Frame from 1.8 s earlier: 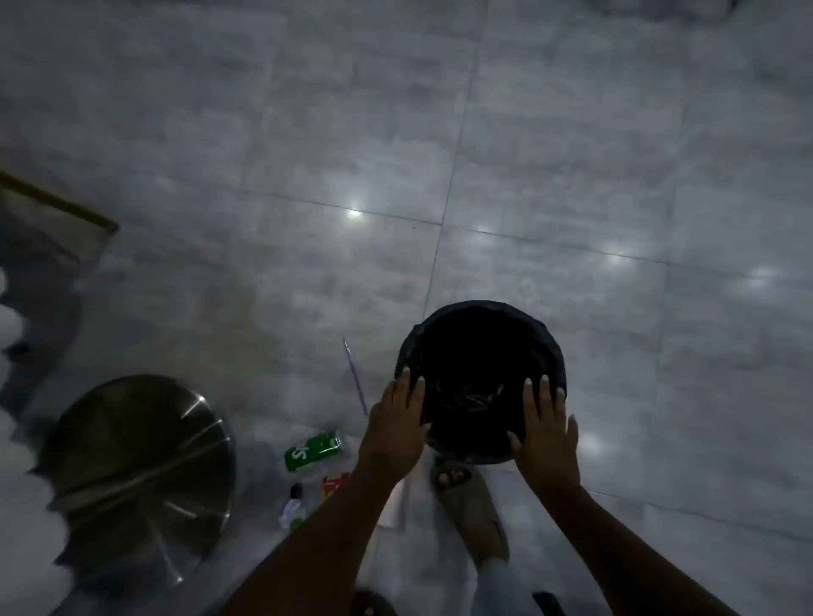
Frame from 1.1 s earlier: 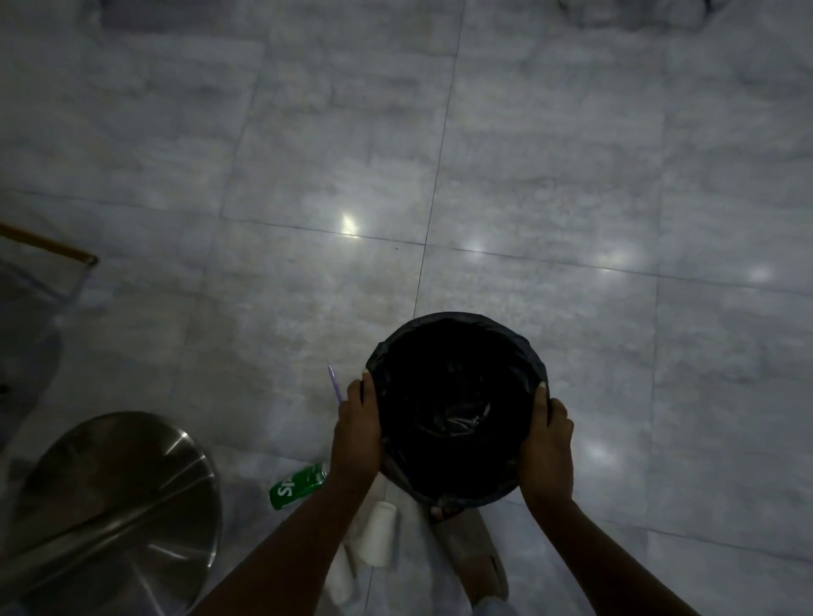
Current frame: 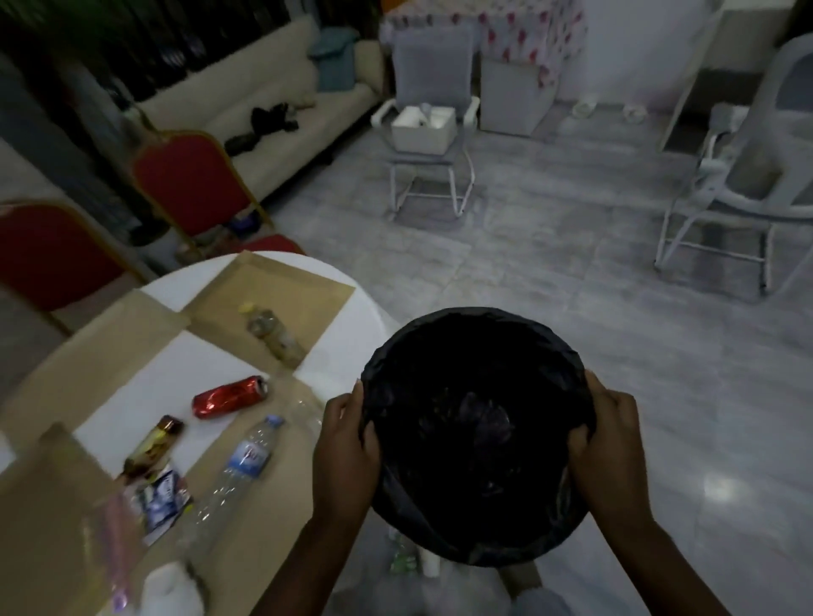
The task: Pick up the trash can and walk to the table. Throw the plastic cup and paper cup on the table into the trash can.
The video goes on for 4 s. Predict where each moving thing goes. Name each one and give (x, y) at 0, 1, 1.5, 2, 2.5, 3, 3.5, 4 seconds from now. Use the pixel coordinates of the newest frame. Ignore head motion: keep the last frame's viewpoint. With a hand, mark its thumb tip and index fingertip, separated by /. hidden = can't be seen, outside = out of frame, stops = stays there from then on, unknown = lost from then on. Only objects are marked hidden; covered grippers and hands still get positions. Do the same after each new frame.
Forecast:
trash can with black liner: (476, 434) outside outside outside outside outside outside outside
clear plastic cup: (305, 413) (305, 413) (305, 413) (305, 413) (305, 413) (305, 413) (108, 586) outside
left hand: (369, 419)/(363, 375) outside outside outside outside outside outside outside
right hand: (584, 422)/(584, 365) (192, 602)/(125, 567) outside/(96, 611) (162, 580)/(132, 569) (224, 501)/(226, 469) (327, 443)/(297, 441) (118, 556)/(80, 557) outside

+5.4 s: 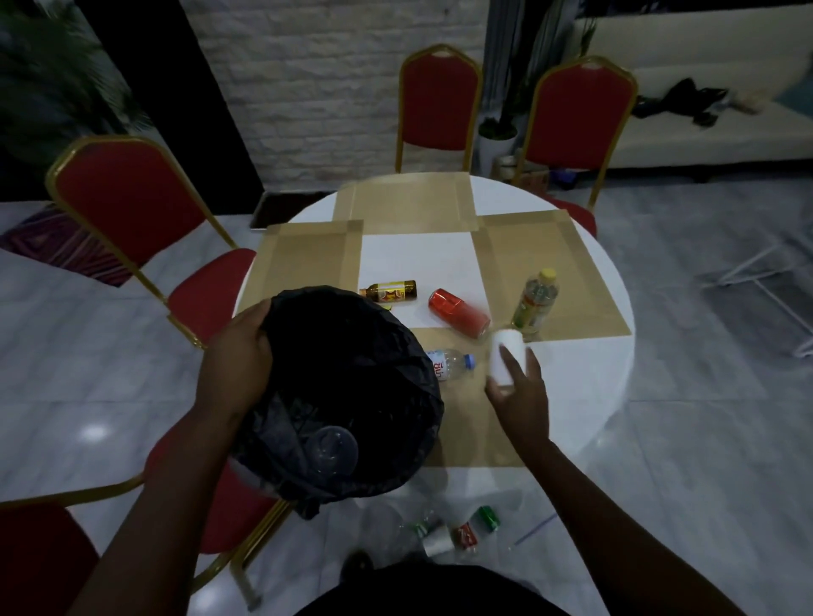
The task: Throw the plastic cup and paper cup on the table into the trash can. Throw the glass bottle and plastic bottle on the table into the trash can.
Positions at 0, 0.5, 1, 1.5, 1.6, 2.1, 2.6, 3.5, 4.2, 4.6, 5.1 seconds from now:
trash can with black liner: (338, 395) (336, 399) (347, 391) (351, 381) (351, 381) (344, 385) (334, 398) (323, 398) (322, 393) (318, 387) (315, 387)
clear plastic cup: (330, 452) (328, 452) (338, 447) (344, 432) (346, 434) (337, 438) (326, 450) (323, 451) (329, 438) (333, 429) (328, 430)
white paper cup: (507, 356) (353, 395) (345, 410) (353, 400) (354, 401) (346, 405) (329, 413) (300, 434) (312, 414) (319, 404) (315, 407)
bottle with yellow cap: (535, 302) (535, 302) (535, 302) (526, 313) (523, 309) (461, 289) (334, 362) (302, 394) (290, 405) (285, 403) (283, 399)
clear water bottle with blue cap: (442, 365) (442, 365) (442, 365) (442, 365) (442, 365) (442, 365) (442, 365) (442, 365) (442, 365) (436, 369) (419, 304)
left hand: (255, 332)/(279, 295) (268, 326)/(289, 295) (277, 319)/(303, 293) (279, 311)/(304, 280) (280, 308)/(302, 278) (267, 315)/(294, 285) (254, 329)/(280, 295) (234, 333)/(260, 297) (232, 329)/(257, 291) (228, 329)/(246, 289) (231, 323)/(251, 286)
right hand: (488, 384)/(503, 350) (360, 424)/(345, 391) (433, 337)/(431, 298) (527, 294)/(540, 269) (525, 287)/(538, 269) (468, 270)/(472, 253) (320, 357)/(326, 339) (280, 400)/(283, 368) (439, 364)/(443, 324) (437, 385)/(443, 348) (437, 347)/(462, 310)

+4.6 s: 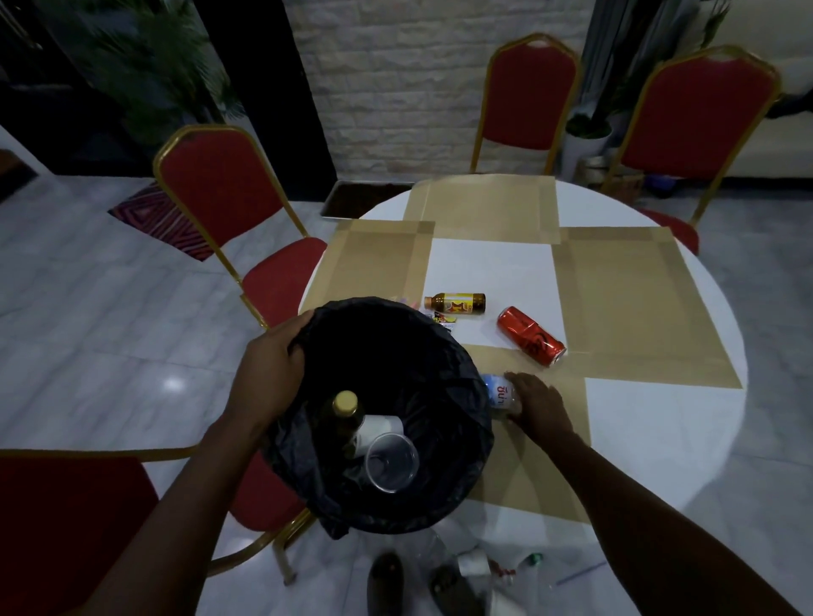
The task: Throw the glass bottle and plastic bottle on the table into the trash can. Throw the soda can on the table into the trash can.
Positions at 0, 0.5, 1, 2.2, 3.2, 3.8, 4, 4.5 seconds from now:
trash can with black liner: (379, 414) (376, 414) (365, 421) (379, 422) (386, 414) (357, 421) (350, 425) (314, 422)
clear plastic cup: (390, 462) (384, 463) (374, 474) (385, 469) (388, 461) (353, 481) (347, 483) (318, 475)
white paper cup: (377, 432) (373, 434) (362, 444) (371, 433) (375, 425) (342, 431) (331, 434) (305, 439)
bottle with yellow cap: (343, 422) (336, 419) (316, 435) (336, 449) (346, 432) (287, 454) (278, 455) (236, 459)
clear water bottle with blue cap: (497, 392) (489, 326) (380, 387) (398, 416) (405, 411) (355, 437) (349, 433) (334, 422)
red soda can: (531, 337) (531, 337) (531, 337) (531, 337) (470, 311) (362, 394) (345, 401) (267, 403)
left hand: (296, 343)/(318, 303) (300, 336)/(324, 300) (290, 343)/(320, 308) (304, 342)/(326, 304) (311, 335)/(335, 297) (286, 334)/(310, 303) (278, 342)/(297, 308) (235, 352)/(257, 314)
right hand: (499, 415)/(510, 375) (509, 383)/(543, 346) (412, 432)/(430, 382) (523, 380)/(535, 335) (477, 350)/(490, 305) (387, 434)/(375, 391) (371, 428)/(363, 385) (351, 400)/(352, 360)

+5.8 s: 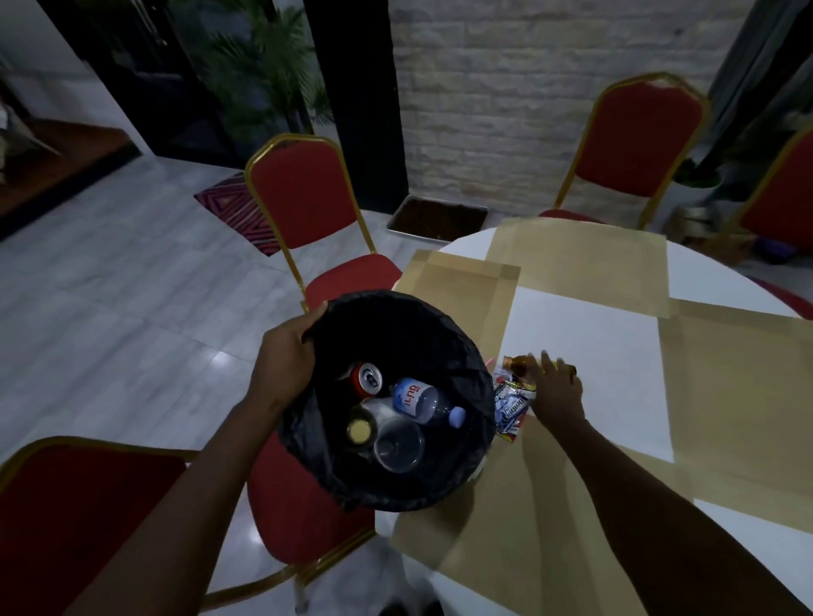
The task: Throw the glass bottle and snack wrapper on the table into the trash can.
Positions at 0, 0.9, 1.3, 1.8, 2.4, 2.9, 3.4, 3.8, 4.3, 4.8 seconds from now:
trash can with black liner: (387, 400) (395, 412) (383, 423) (371, 444) (357, 416) (368, 401) (364, 393) (364, 394) (362, 404) (355, 420)
clear plastic cup: (398, 446) (402, 454) (386, 468) hidden hidden hidden hidden hidden hidden hidden
white paper cup: (382, 414) (386, 423) (366, 448) hidden hidden hidden hidden hidden hidden hidden
bottle with yellow cap: (360, 431) (363, 447) (345, 479) (328, 500) (323, 468) (342, 453) (343, 443) (341, 445) (330, 455) (328, 481)
clear water bottle with blue cap: (415, 400) (422, 408) (401, 428) (390, 437) (385, 411) (399, 391) (397, 380) (396, 383) (386, 393) (377, 392)
red soda can: (362, 381) (368, 392) (352, 417) (330, 424) (326, 394) (345, 377) (344, 371) (343, 371) (332, 379) (316, 393)
small brown glass bottle with yellow label: (533, 368) (543, 371) (428, 413) (382, 458) (369, 442) (381, 422) (378, 412) (377, 413) (368, 423) (350, 421)
colorful snack wrappers: (511, 401) (511, 401) (511, 401) (511, 401) (511, 401) (511, 401) (498, 400) (502, 385) (451, 337) (348, 418)
left hand: (312, 335)/(324, 303) (320, 344)/(338, 305) (318, 348)/(333, 314) (292, 373)/(312, 333) (284, 351)/(296, 315) (297, 342)/(306, 303) (286, 338)/(298, 303) (285, 337)/(299, 302) (284, 344)/(296, 307) (274, 366)/(283, 323)
right hand: (536, 403)/(534, 362) (538, 393)/(554, 387) (429, 442)/(440, 407) (400, 473)/(400, 452) (508, 448)/(534, 416) (496, 418)/(535, 395) (494, 414)/(524, 389) (509, 389)/(525, 380) (467, 344)/(487, 326) (356, 413)/(389, 358)

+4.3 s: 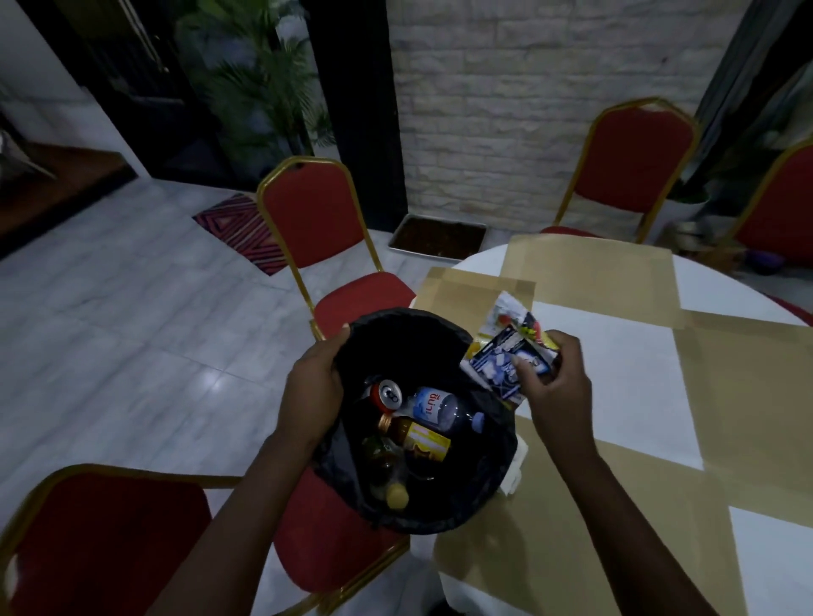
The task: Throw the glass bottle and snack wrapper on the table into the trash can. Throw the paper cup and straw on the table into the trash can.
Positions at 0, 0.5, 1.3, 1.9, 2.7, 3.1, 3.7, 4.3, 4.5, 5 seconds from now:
trash can with black liner: (414, 420) (410, 437) (386, 424) (398, 427) (412, 439) (397, 433) (378, 413) (383, 407) stops
bottle with yellow cap: (386, 472) (386, 499) (379, 487) (387, 490) (393, 500) (383, 494) (372, 472) (376, 459) stops
clear water bottle with blue cap: (437, 409) (427, 408) (413, 407) (422, 411) (437, 416) (445, 418) (421, 395) (419, 383) stops
red soda can: (382, 396) (368, 411) (355, 417) (364, 416) (369, 413) hidden hidden hidden hidden hidden
small brown glass bottle with yellow label: (419, 439) (400, 439) (371, 438) (381, 439) hidden hidden hidden hidden hidden hidden
colorful snack wrappers: (511, 352) (404, 436) (419, 448) (430, 454) (420, 485) (426, 458) (416, 434) (420, 416) stops
white paper cup: (513, 466) (513, 466) (513, 466) (520, 429) (402, 421) (385, 411) (367, 396) (372, 388) stops
bunch of colored straws: (501, 379) (501, 379) (501, 379) (501, 379) (501, 379) (501, 379) (501, 379) (488, 390) stops
left hand: (334, 362)/(346, 326) (325, 384)/(335, 342) (289, 392)/(294, 357) (300, 390)/(310, 351) (319, 396)/(327, 348) (302, 398)/(309, 353) (293, 376)/(294, 340) (291, 365)/(300, 330) (297, 358)/(307, 323) (296, 360)/(305, 323)
right hand: (520, 358)/(539, 340) (409, 430)/(436, 374) (485, 503)/(519, 436) (508, 455)/(546, 407) (390, 454)/(407, 383) (466, 401)/(480, 360) (520, 434)/(502, 395) (493, 401)/(479, 386) (502, 415)/(494, 400) (511, 412)/(508, 400)

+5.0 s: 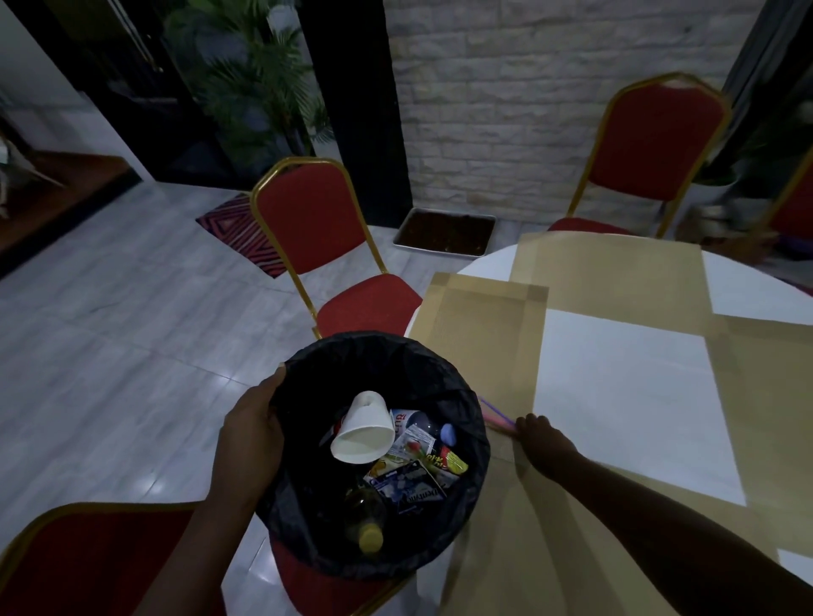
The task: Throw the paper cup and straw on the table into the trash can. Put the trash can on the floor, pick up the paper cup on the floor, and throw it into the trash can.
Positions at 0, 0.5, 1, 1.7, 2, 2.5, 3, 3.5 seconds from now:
trash can with black liner: (375, 455) (379, 462) (384, 486) (379, 492) (359, 500) (340, 531) outside outside
bottle with yellow cap: (366, 521) (367, 531) (370, 562) (372, 579) (363, 584) (354, 611) outside outside
clear water bottle with blue cap: (417, 427) (416, 439) (407, 453) (409, 465) (398, 463) (385, 481) outside outside
red soda can: hidden hidden hidden (331, 476) (323, 490) (310, 514) outside outside
small brown glass bottle with yellow label: hidden hidden hidden (361, 501) (349, 509) (334, 537) outside outside
colorful snack wrappers: (414, 472) (415, 484) (410, 498) (404, 518) (400, 516) (391, 539) outside outside
white paper cup: (363, 429) (363, 439) (364, 454) (362, 444) (343, 452) (329, 474) outside outside
bunch of colored straws: (499, 418) (498, 413) (327, 609) (314, 596) (305, 599) outside outside outside
left hand: (276, 408)/(284, 365) (278, 414)/(284, 372) (284, 443)/(285, 395) (264, 465)/(270, 408) (246, 477)/(238, 433) (220, 521)/(213, 476) outside/(151, 579) outside
right hand: (524, 440)/(520, 425) (500, 403)/(503, 414) (369, 524)/(387, 526) (409, 477)/(409, 436) (454, 486)/(489, 433) (452, 507)/(453, 452) outside outside

